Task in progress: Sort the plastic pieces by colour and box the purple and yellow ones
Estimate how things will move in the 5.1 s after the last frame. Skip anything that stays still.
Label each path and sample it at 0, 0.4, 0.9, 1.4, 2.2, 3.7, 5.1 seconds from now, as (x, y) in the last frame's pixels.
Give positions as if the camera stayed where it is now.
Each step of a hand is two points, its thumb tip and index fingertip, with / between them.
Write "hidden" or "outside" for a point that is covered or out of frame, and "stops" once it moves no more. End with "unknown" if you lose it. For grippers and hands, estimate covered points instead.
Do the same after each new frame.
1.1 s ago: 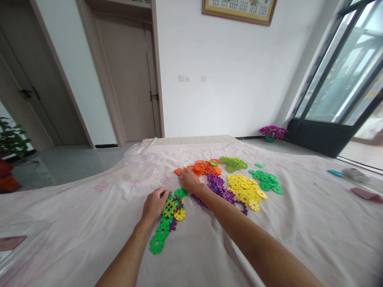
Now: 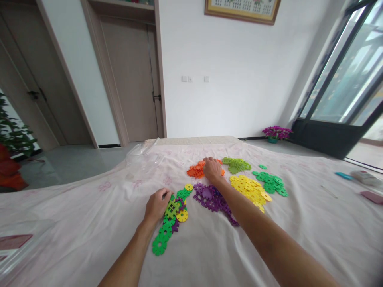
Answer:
lime green plastic gear: (216, 165) (216, 165) (219, 165) (221, 166) (225, 168) stops
right hand: (207, 164)/(205, 162) (217, 167)/(218, 168) (220, 166)/(222, 168) (214, 167)/(209, 164) (190, 206)/(185, 203) (193, 203)/(188, 200) (190, 208)/(188, 202)

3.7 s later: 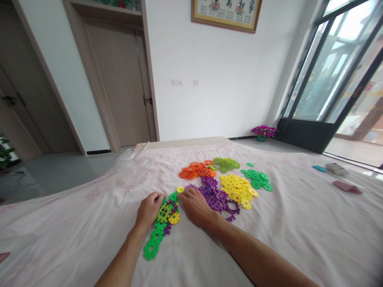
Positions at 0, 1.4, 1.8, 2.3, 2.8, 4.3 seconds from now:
right hand: (183, 204)/(178, 201) (180, 209)/(178, 204) (178, 211)/(176, 205) (179, 205)/(181, 209) stops

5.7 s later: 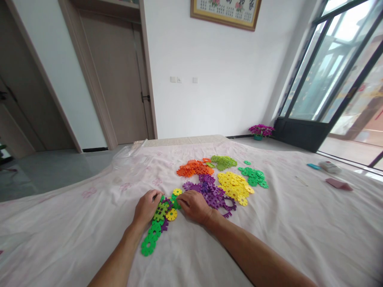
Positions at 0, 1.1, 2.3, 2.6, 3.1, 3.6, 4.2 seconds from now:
green plastic disc: (175, 199) (175, 199) (174, 199) (174, 199) (175, 198) (180, 192) (209, 171)
right hand: (178, 202)/(177, 204) (178, 202)/(177, 204) (178, 202)/(177, 203) (178, 202)/(177, 204) (178, 202)/(177, 204) (184, 190)/(180, 191) (212, 169)/(208, 169)

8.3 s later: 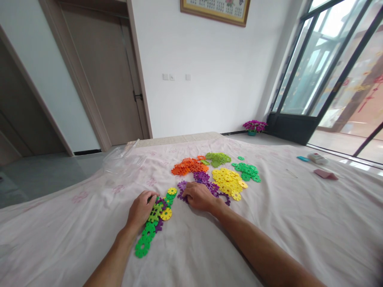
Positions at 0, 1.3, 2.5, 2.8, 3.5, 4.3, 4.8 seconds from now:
right hand: (190, 197)/(183, 199) (184, 196)/(179, 189) (184, 195)/(180, 190) (184, 196)/(179, 190) (179, 201)/(178, 197) (169, 209)/(165, 206) (219, 163)/(217, 161)

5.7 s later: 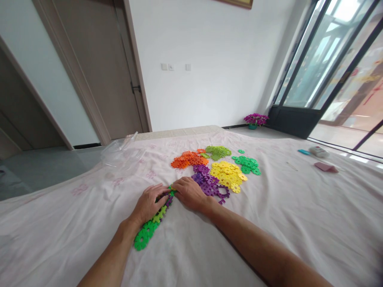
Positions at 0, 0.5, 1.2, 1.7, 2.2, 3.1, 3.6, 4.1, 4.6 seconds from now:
yellow plastic disc: (172, 187) (172, 187) (221, 163) hidden hidden hidden hidden hidden hidden
green plastic disc: (172, 191) (172, 191) (172, 191) (172, 191) (171, 193) (179, 206) stops
right hand: (174, 194)/(173, 192) (176, 188)/(174, 189) (218, 159)/(214, 158) (176, 194)/(171, 183) (173, 196)/(172, 195) (177, 194)/(171, 191) (176, 195)/(173, 195) (179, 191)/(174, 190) (178, 192)/(173, 191)

